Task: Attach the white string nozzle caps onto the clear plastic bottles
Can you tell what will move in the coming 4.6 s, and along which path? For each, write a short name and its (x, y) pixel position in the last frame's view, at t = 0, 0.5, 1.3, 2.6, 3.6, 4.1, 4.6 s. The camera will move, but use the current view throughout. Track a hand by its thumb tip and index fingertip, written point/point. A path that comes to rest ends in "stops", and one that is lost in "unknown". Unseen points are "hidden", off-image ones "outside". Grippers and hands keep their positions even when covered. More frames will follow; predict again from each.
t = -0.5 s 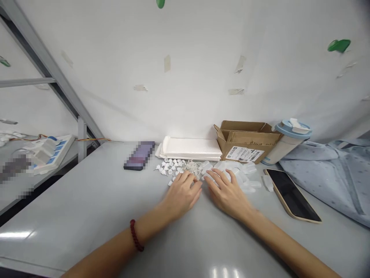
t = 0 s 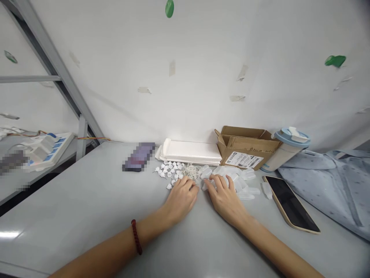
clear plastic bottle: (206, 185) (207, 194) (208, 210) (204, 216) (203, 224) (167, 214) (149, 214)
white string nozzle cap: hidden (193, 181) (207, 208) (201, 212) (204, 208) (169, 195) (154, 198)
left hand: (196, 191)/(198, 193) (190, 186)/(195, 184) (200, 207)/(209, 206) (204, 212)/(203, 211) (203, 224)/(207, 207) (167, 218)/(172, 196) (148, 221)/(155, 199)
right hand: (212, 188)/(205, 182) (208, 198)/(202, 188) (209, 211)/(202, 198) (206, 218)/(203, 199) (204, 214)/(197, 202) (199, 224)/(193, 207) (199, 220)/(194, 208)

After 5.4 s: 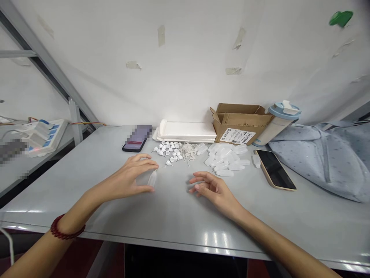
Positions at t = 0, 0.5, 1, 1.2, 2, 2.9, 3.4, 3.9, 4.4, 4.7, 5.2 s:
clear plastic bottle: hidden (215, 169) (209, 162) (209, 165) (207, 171) (202, 173) (202, 173) (204, 172) (202, 178) (200, 178) (182, 184)
white string nozzle cap: hidden hidden hidden hidden (191, 163) (199, 168) (200, 168) (202, 169) (203, 169) (201, 170) (184, 175)
left hand: (155, 190)/(160, 170) (187, 163)/(192, 163) (183, 163)/(194, 159) (181, 159)/(192, 150) (191, 163)/(194, 165) (197, 169)/(202, 170) (196, 173)/(205, 172) (197, 174)/(203, 172) (204, 185)/(206, 170) (202, 184)/(205, 169) (181, 192)/(188, 176)
right hand: (196, 184)/(192, 177) (211, 168)/(205, 163) (213, 167)/(207, 161) (213, 168)/(206, 164) (207, 172)/(204, 166) (202, 177)/(199, 165) (202, 175)/(200, 166) (203, 174)/(202, 167) (203, 173)/(202, 169) (202, 173)/(200, 170) (192, 190)/(186, 180)

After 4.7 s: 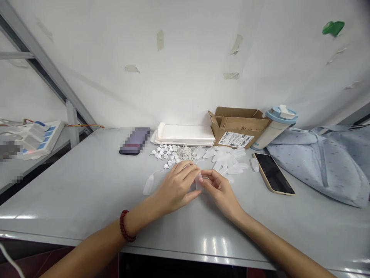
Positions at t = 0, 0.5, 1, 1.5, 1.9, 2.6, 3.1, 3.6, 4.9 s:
clear plastic bottle: (198, 182) (180, 189) (157, 190) (155, 187) (156, 187) hidden hidden (157, 192) (157, 192)
clear plastic bottle: hidden (200, 153) (200, 153) (200, 153) (200, 153) (200, 153) (200, 153) (204, 162) (202, 172)
white string nozzle cap: (199, 174) (182, 180) (160, 180) (158, 178) (159, 177) hidden hidden hidden hidden
white string nozzle cap: hidden hidden hidden hidden hidden hidden (193, 159) (191, 161) (196, 168)
left hand: (200, 188)/(203, 173) (179, 196)/(186, 180) (158, 198)/(164, 181) (155, 195)/(161, 180) (156, 196)/(163, 179) (188, 168)/(190, 171) (187, 164)/(194, 165) (191, 164)/(190, 161) (197, 171)/(197, 168)
right hand: (200, 178)/(198, 174) (189, 195)/(184, 184) (185, 203)/(178, 191) (186, 204)/(178, 191) (187, 204)/(179, 191) (212, 163)/(205, 159) (207, 154)/(201, 154) (201, 164)/(198, 160) (200, 177)/(199, 171)

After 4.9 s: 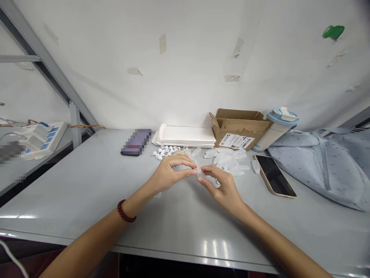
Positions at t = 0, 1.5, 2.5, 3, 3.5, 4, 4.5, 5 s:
clear plastic bottle: (202, 174) (199, 179) (202, 178) (192, 186) (167, 190) (164, 190) stops
white string nozzle cap: (197, 170) (199, 173) (203, 171) (194, 178) (169, 180) (167, 181) stops
left hand: (197, 172)/(198, 170) (200, 175)/(201, 174) (201, 182)/(205, 167) (192, 189)/(197, 177) (167, 199)/(172, 181) (162, 199)/(169, 183) (159, 198)/(165, 181) (149, 199)/(155, 176)
right hand: (200, 178)/(200, 173) (197, 183)/(197, 167) (202, 172)/(199, 169) (193, 182)/(191, 175) (182, 204)/(173, 188) (182, 205)/(172, 190) (181, 208)/(172, 191) (164, 206)/(164, 180)

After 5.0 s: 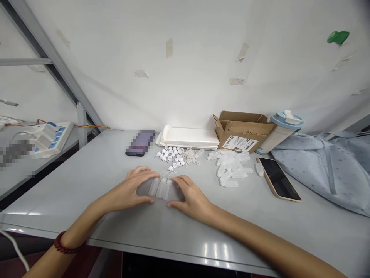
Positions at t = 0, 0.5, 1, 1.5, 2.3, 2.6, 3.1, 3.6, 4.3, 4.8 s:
clear plastic bottle: (199, 154) (199, 154) (199, 154) (199, 154) (202, 154) (199, 154) (207, 160) (204, 172) (199, 177) (197, 179)
white string nozzle cap: hidden hidden hidden hidden hidden hidden (187, 163) (194, 170) (194, 173) (189, 164)
left hand: (154, 199)/(160, 177) (155, 198)/(161, 176) (162, 188)/(166, 171) (192, 165)/(196, 167) (180, 154)/(189, 136) (174, 153)/(182, 142) (184, 162)/(190, 165) (187, 172)/(193, 177) (194, 172)/(198, 174) (188, 163)/(190, 161)
right hand: (168, 207)/(168, 181) (167, 202)/(167, 183) (179, 198)/(179, 180) (220, 164)/(216, 161) (211, 155)/(203, 152) (207, 155)/(197, 150) (211, 163)/(205, 151) (208, 177)/(199, 170) (205, 183)/(195, 172) (200, 183)/(196, 175)

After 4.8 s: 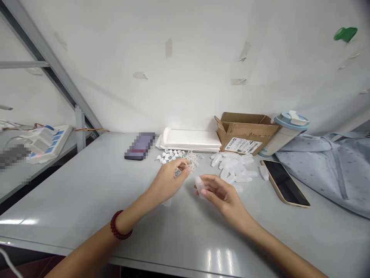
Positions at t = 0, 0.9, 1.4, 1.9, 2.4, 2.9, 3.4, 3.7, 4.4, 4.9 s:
clear plastic bottle: (199, 185) (196, 190) (179, 199) (174, 200) (174, 201) (178, 205) stops
clear plastic bottle: (216, 161) (216, 161) (216, 161) (216, 161) (216, 161) (216, 161) (215, 160) (215, 160) (217, 165) (205, 178)
white string nozzle cap: (191, 169) (196, 181) (182, 187) (178, 189) (178, 189) hidden hidden hidden (179, 189) hidden
left hand: (189, 168)/(192, 166) (195, 195)/(198, 188) (175, 203)/(182, 197) (171, 203)/(175, 199) (172, 205)/(179, 198) (188, 182)/(194, 175) (195, 181)/(194, 178) (198, 181)/(199, 177) (195, 172)/(195, 154) (194, 171)/(198, 153)
right hand: (202, 190)/(198, 180) (199, 189)/(193, 182) (188, 208)/(180, 190) (186, 215)/(177, 195) (186, 217)/(177, 198) (207, 179)/(200, 167) (219, 167)/(211, 160) (222, 166)/(212, 161) (217, 167)/(211, 161) (206, 181)/(202, 174)

